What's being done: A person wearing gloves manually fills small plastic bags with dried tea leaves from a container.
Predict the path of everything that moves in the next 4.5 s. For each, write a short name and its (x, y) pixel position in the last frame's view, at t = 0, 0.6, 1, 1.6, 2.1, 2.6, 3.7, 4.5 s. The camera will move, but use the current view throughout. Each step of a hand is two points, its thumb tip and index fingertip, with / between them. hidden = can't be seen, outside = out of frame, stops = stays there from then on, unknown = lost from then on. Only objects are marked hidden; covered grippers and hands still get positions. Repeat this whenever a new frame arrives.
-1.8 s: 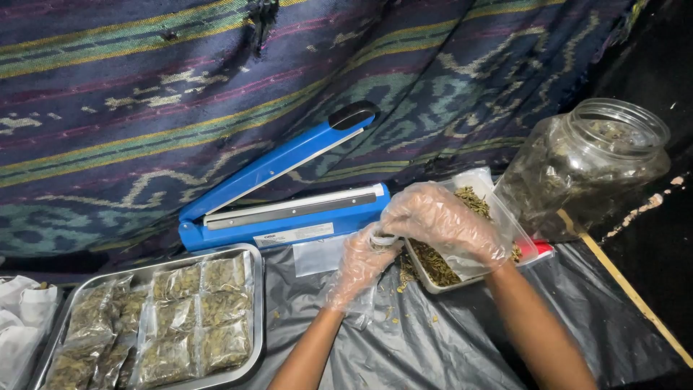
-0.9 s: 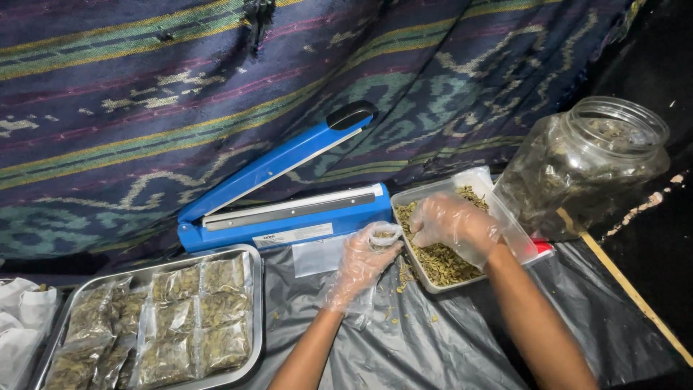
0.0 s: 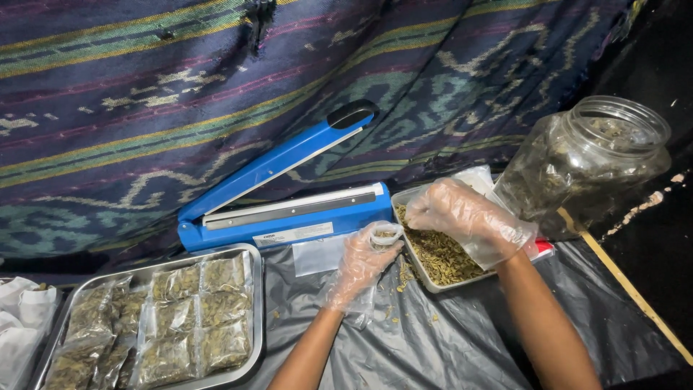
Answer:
right hand: (402, 226)/(419, 233) (404, 213)/(412, 225) (423, 237)/(421, 233) (415, 229)/(420, 234) (401, 211)/(412, 228) (390, 221)/(384, 222) (413, 236)/(414, 235) (381, 223)/(396, 236)

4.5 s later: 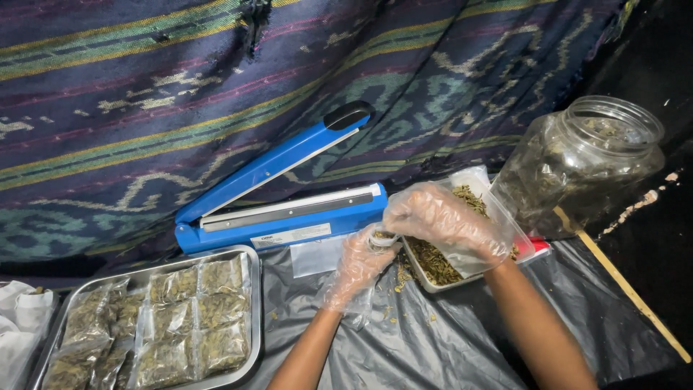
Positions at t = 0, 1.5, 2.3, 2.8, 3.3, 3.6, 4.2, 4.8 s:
right hand: (377, 224)/(392, 237) (426, 241)/(422, 242) (376, 228)/(375, 239) (429, 233)/(429, 230) (423, 244)/(420, 238) (423, 242)/(424, 244) (421, 244)/(420, 239) (410, 220)/(419, 230)

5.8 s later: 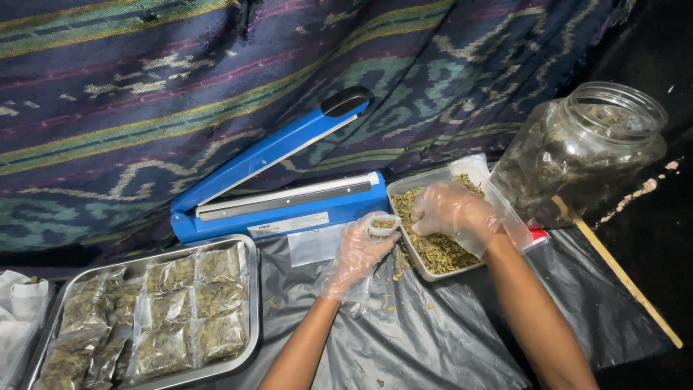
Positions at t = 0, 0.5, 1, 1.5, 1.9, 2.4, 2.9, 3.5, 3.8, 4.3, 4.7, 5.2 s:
left hand: (405, 235)/(395, 214) (406, 235)/(394, 215) (406, 235)/(394, 215) (405, 237)/(395, 221) (407, 235)/(394, 215) (406, 236)/(394, 216) (406, 236)/(392, 216) (406, 237)/(393, 218) (404, 233)/(393, 227) (403, 238)/(389, 219) (400, 236)/(389, 217) (397, 225)/(377, 191)
right hand: (421, 231)/(419, 230) (421, 230)/(416, 227) (416, 219)/(417, 227) (367, 216)/(392, 230) (399, 206)/(420, 220) (423, 230)/(420, 234) (418, 223)/(419, 230) (382, 207)/(408, 224) (370, 220)/(394, 230) (383, 210)/(402, 224) (387, 211)/(387, 224) (387, 207)/(393, 221)

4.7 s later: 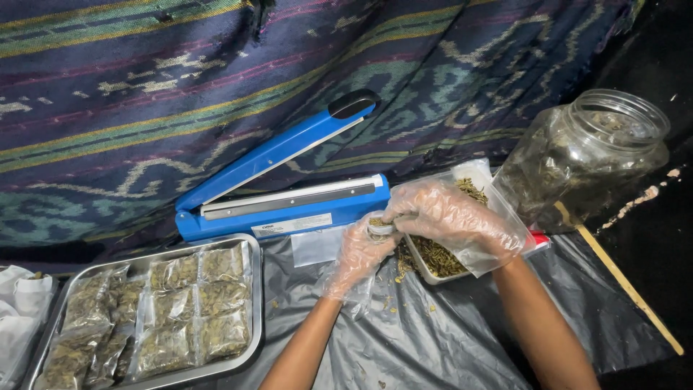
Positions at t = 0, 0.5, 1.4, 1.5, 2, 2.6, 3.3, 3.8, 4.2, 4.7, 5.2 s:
small clear plastic bag of tea leaves: (381, 227) (382, 219) (408, 208) (410, 208) (414, 215) (414, 225) (406, 220) (399, 220) (406, 215) (411, 215) (412, 218)
left hand: (402, 238)/(392, 218) (400, 227)/(380, 192) (406, 198)/(402, 194) (398, 191)/(392, 189) (402, 201)/(410, 203) (414, 197)/(413, 206) (417, 210)/(407, 208) (404, 201)/(394, 202) (412, 202)/(394, 207) (413, 199)/(394, 206) (420, 212)/(402, 207)
right hand: (391, 212)/(390, 225) (390, 208)/(397, 222) (424, 191)/(415, 193) (429, 192)/(422, 198) (438, 193)/(414, 199) (433, 198)/(415, 210) (431, 197)/(407, 199) (425, 200)/(423, 208) (426, 199)/(415, 209) (429, 195)/(416, 200) (433, 196)/(410, 199)

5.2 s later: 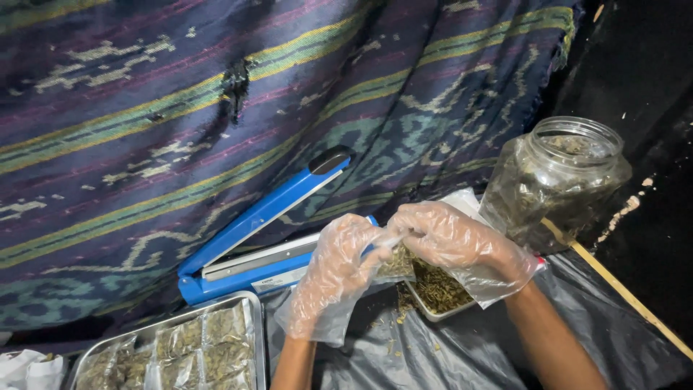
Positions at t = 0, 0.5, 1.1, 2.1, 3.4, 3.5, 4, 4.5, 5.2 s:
small clear plastic bag of tea leaves: (394, 259) (388, 254) (381, 241) (389, 251) (390, 249) (390, 249) (390, 249) (385, 247) (386, 256)
left hand: (398, 252)/(382, 249) (383, 243)/(383, 236) (404, 265)/(378, 201) (411, 255)/(398, 259) (399, 256)/(379, 271) (399, 255)/(381, 270) (401, 258)/(396, 271) (385, 253)/(379, 271) (390, 263)/(379, 278)
right hand: (412, 235)/(392, 240) (412, 237)/(388, 242) (407, 234)/(394, 242) (400, 243)/(389, 243) (415, 243)/(419, 247) (412, 244)/(419, 246) (411, 229)/(403, 237) (417, 238)/(411, 241) (406, 244)/(403, 251)

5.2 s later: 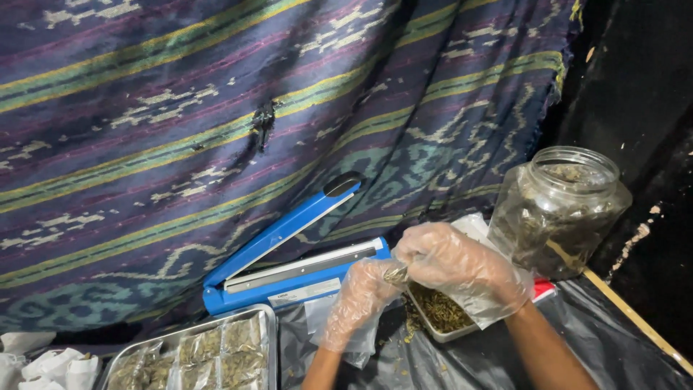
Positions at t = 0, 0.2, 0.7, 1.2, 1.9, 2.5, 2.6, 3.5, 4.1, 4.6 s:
small clear plastic bag of tea leaves: (395, 273) (393, 265) (388, 265) (382, 254) (376, 253) (388, 265) (382, 254) (388, 247) (382, 246) (379, 238)
left hand: (400, 281)/(389, 294) (388, 282)/(391, 286) (383, 278)/(393, 275) (376, 282)/(369, 283) (374, 278)/(369, 273) (379, 291)/(373, 285) (380, 289)/(373, 280) (388, 253)/(380, 249) (375, 239)/(370, 242) (405, 263)/(389, 240)
right hand: (414, 262)/(410, 268) (438, 240)/(438, 250) (423, 247)/(429, 249) (446, 243)/(430, 209) (454, 227)/(439, 208) (450, 220)/(452, 224) (455, 213)/(457, 215) (389, 245)/(387, 248) (374, 270)/(374, 265) (384, 243)/(382, 242)

